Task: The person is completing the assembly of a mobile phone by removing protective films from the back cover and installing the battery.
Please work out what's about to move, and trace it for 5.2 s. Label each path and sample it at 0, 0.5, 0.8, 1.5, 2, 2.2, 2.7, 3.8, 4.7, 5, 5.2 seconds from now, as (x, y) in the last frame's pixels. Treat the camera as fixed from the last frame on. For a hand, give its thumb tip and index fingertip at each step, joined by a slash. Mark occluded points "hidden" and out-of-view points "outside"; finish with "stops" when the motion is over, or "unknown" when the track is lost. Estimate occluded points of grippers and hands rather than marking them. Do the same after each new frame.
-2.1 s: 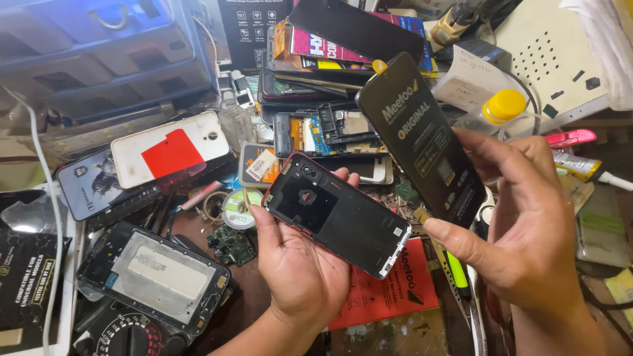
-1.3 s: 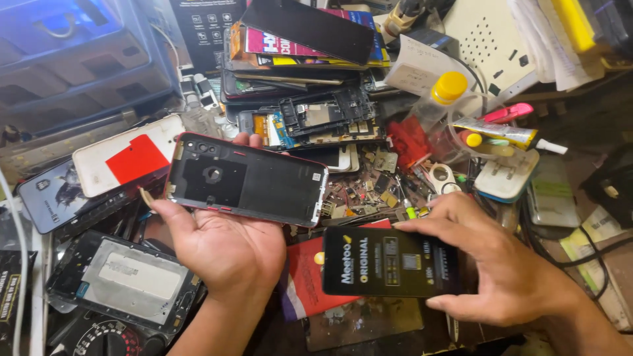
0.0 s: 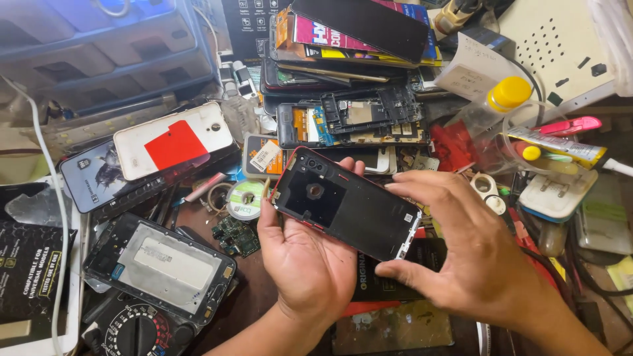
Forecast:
red-edged black phone back cover: (346, 205) (368, 202) (380, 201) (372, 197) (372, 196) (371, 196) (371, 195) (372, 197) (374, 199) (378, 201) (378, 202)
left hand: (266, 199)/(316, 157) (275, 198)/(326, 158) (294, 195)/(347, 161) (293, 201)/(336, 163) (293, 200)/(341, 163) (293, 199)/(340, 163) (294, 198)/(340, 162) (296, 200)/(345, 163) (299, 200)/(349, 166) (300, 203)/(344, 170) (301, 205)/(345, 172)
right hand: (376, 269)/(393, 187) (389, 250)/(400, 178) (402, 246)/(415, 174) (370, 239)/(372, 226) (371, 230)/(369, 228) (372, 233)/(366, 231) (373, 235)/(370, 233) (368, 237)/(376, 225) (366, 234)/(367, 230) (367, 236)/(368, 227) (366, 239)/(367, 228)

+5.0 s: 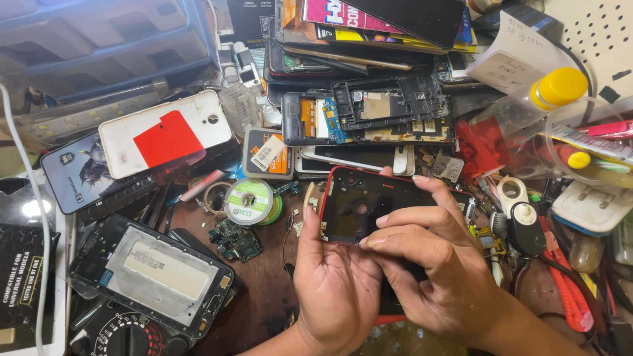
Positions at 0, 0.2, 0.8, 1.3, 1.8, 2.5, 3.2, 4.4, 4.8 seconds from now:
red-edged black phone back cover: (394, 212) (395, 212) (392, 210) (392, 210) (384, 204) (386, 206) (392, 208) (413, 227) (414, 229)
left hand: (305, 209)/(355, 172) (306, 210)/(357, 174) (305, 206)/(367, 171) (303, 206)/(359, 169) (294, 206)/(348, 166) (294, 203)/(352, 164) (300, 205)/(352, 164) (324, 213)/(382, 183) (325, 215)/(381, 185)
right hand: (380, 250)/(383, 244) (379, 254)/(381, 245) (374, 262)/(384, 248) (373, 265)/(390, 237) (372, 281)/(403, 233) (373, 257)/(398, 232) (392, 250)/(420, 225) (415, 203)/(448, 184) (413, 201)/(435, 183)

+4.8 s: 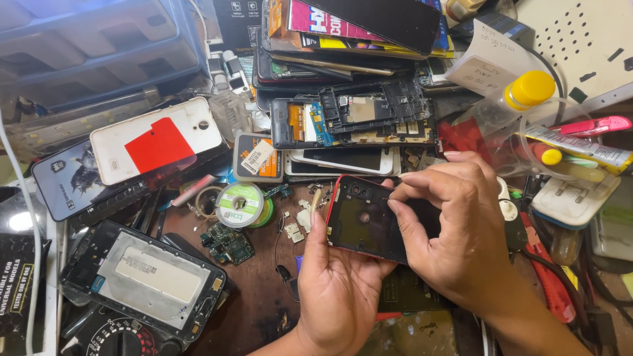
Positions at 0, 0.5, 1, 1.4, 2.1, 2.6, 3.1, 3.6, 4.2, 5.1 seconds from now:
right hand: (397, 199)/(415, 180) (403, 198)/(419, 183) (405, 192)/(424, 181) (399, 188)/(416, 182) (401, 192)/(435, 175) (403, 189)/(430, 178) (401, 188)/(425, 178) (398, 194)/(422, 173) (399, 188)/(419, 172) (438, 181)/(473, 158)

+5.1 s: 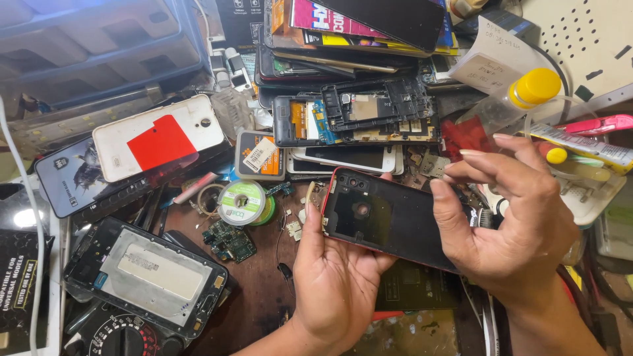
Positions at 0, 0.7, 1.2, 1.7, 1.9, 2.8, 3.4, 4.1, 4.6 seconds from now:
red-edged black phone back cover: (398, 220) (361, 184) (361, 186) (361, 185) (364, 188) (392, 217) (391, 216) (398, 220) (396, 220)
black phone with Meetoo screen film: (409, 283) (409, 283) (394, 291) (400, 296) (400, 296) stops
left hand: (308, 205)/(370, 177) (262, 183)/(319, 145) (262, 184)/(317, 146) (261, 185)/(320, 148) (265, 187)/(325, 150) (305, 203)/(357, 173) (305, 200)/(356, 173) (307, 202)/(364, 177) (307, 202)/(363, 176)
right hand: (441, 180)/(476, 157) (424, 326)/(431, 291) (387, 322)/(381, 263) (391, 323)/(385, 274) (387, 348)/(386, 271) (378, 174)/(389, 170) (377, 168)/(386, 172) (410, 186)/(424, 182) (382, 173)/(413, 199)

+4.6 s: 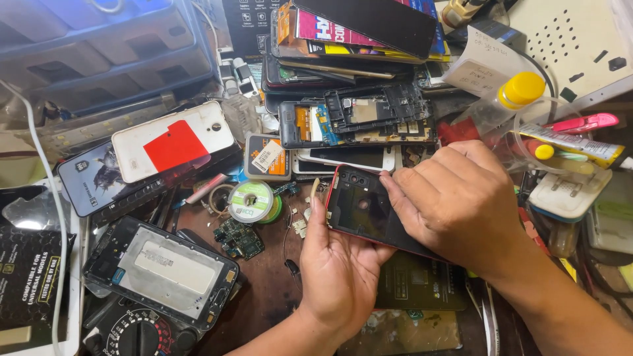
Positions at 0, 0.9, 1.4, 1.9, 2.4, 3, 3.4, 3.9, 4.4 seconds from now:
right hand: (384, 170)/(414, 193) (400, 183)/(406, 181) (386, 184)/(395, 175) (384, 184)/(391, 176) (390, 188)/(389, 185) (393, 178)/(401, 177) (394, 173)/(394, 175) (392, 172)/(394, 173) (391, 178)/(398, 165)

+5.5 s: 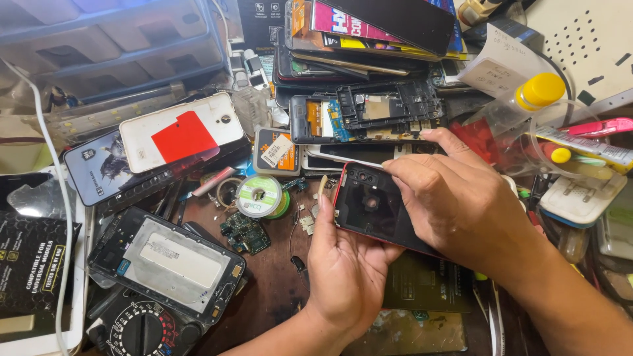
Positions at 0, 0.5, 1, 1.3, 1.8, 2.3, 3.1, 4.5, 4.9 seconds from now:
left hand: (321, 197)/(374, 172) (319, 197)/(374, 172) (315, 194)/(372, 171) (315, 194)/(370, 167) (316, 195)/(368, 169) (316, 196)/(370, 169) (316, 195)/(370, 169) (315, 194)/(373, 168) (309, 195)/(361, 163)
right hand: (406, 173)/(395, 169) (411, 167)/(418, 152) (413, 184)/(418, 171) (408, 198)/(408, 180) (407, 198)/(414, 176) (406, 204)/(417, 177) (404, 206)/(415, 178) (435, 206)/(461, 176) (453, 336)/(449, 295)

